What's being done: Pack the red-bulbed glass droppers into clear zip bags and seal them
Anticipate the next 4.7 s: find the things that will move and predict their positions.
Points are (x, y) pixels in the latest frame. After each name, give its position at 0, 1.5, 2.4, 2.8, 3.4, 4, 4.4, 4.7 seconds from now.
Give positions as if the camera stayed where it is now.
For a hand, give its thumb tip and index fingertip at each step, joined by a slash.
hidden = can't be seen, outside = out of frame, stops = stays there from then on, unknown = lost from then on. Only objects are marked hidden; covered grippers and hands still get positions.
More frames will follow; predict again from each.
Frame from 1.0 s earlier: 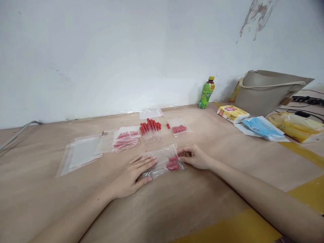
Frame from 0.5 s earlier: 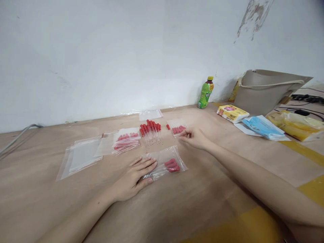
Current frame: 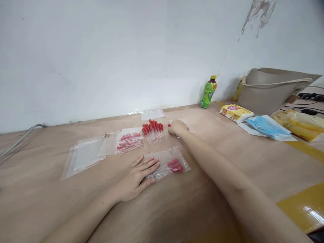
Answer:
red-bulbed glass dropper: (170, 128) (173, 158) hidden hidden hidden hidden hidden hidden
red-bulbed glass dropper: hidden hidden (162, 128) (172, 131) (192, 139) (179, 152) (171, 153) (167, 157)
right hand: (168, 129)/(171, 128) (177, 156)/(179, 154) (161, 129)/(163, 127) unknown

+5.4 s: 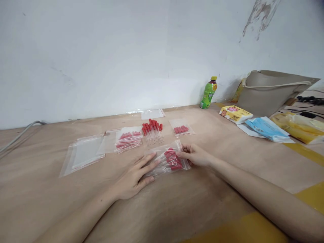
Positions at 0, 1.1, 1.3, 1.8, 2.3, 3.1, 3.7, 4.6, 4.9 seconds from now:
clear zip bag: (167, 159) (175, 128) stops
clear zip bag: (88, 151) (88, 151) (88, 146) (92, 131) (158, 168) (159, 166) (159, 164) stops
red-bulbed glass dropper: hidden hidden hidden hidden hidden (164, 124) (184, 140) (178, 147) (171, 159)
left hand: (153, 176)/(161, 160) (111, 142)/(108, 143) (107, 144)/(97, 148) (92, 135)/(92, 132) (144, 184)/(155, 175) (150, 178)/(157, 166) (149, 175)/(156, 165) (150, 175)/(156, 162) (151, 176)/(156, 161)
right hand: (176, 154)/(175, 155) (180, 133)/(184, 137) (177, 136)/(180, 140) (175, 140)/(178, 143) (173, 130)/(172, 130) (161, 126)/(160, 120) (181, 140)/(187, 129) (180, 143)/(181, 140) (180, 158)/(180, 155)

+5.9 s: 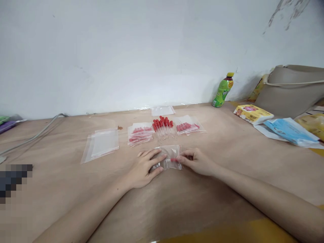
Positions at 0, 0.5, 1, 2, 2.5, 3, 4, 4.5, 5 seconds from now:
red-bulbed glass dropper: hidden hidden hidden (174, 124) (198, 138) (185, 151) (172, 159) hidden hidden
red-bulbed glass dropper: hidden hidden hidden hidden hidden hidden hidden (170, 120) (184, 127)
left hand: (162, 168)/(167, 156) (158, 168)/(162, 160) (158, 166)/(162, 163) (160, 170)/(167, 163) (158, 168)/(167, 162) (160, 169)/(166, 154) (160, 169)/(167, 157) stops
right hand: (178, 159)/(177, 162) (184, 152)/(184, 154) (183, 152)/(186, 153) (171, 127)/(174, 126) (194, 137)/(201, 126) (192, 146)/(193, 145) (186, 148)/(183, 147) (167, 119)/(168, 119) unknown

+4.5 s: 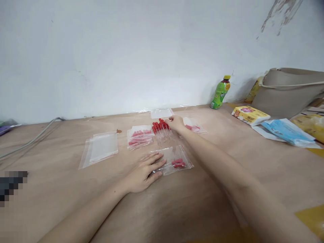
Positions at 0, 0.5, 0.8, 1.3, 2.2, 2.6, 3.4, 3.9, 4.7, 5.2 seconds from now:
red-bulbed glass dropper: (170, 122) (184, 129) (194, 134) (197, 145) (177, 159) hidden hidden hidden hidden hidden
red-bulbed glass dropper: hidden hidden hidden hidden hidden hidden hidden (195, 139) (197, 142) (184, 153)

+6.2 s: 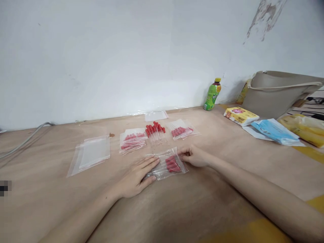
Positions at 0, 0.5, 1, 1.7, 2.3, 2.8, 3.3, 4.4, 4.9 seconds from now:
red-bulbed glass dropper: hidden (165, 131) (170, 127) (191, 142) (175, 154) (170, 158) (167, 155) hidden hidden
right hand: (179, 159)/(173, 162) (166, 131)/(166, 131) (166, 126)/(167, 128) (190, 139)/(195, 137) (180, 149)/(181, 153) (180, 159)/(178, 156) (172, 155)/(174, 155) (174, 156)/(170, 158) (173, 160)/(170, 158)

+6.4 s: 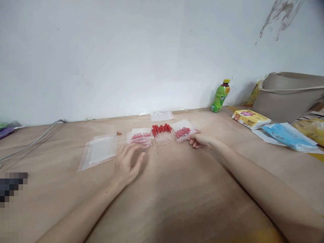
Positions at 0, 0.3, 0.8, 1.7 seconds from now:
clear zip bag: (103, 149) (105, 144) (101, 145) (172, 184)
red-bulbed glass dropper: hidden hidden (171, 133) (191, 139)
left hand: (142, 153)/(143, 148) (111, 141)/(105, 138) (111, 148)/(108, 146) (155, 178)/(168, 188)
right hand: (186, 138)/(188, 140) (188, 133)/(197, 138) (171, 133)/(173, 132) (189, 140)/(189, 136)

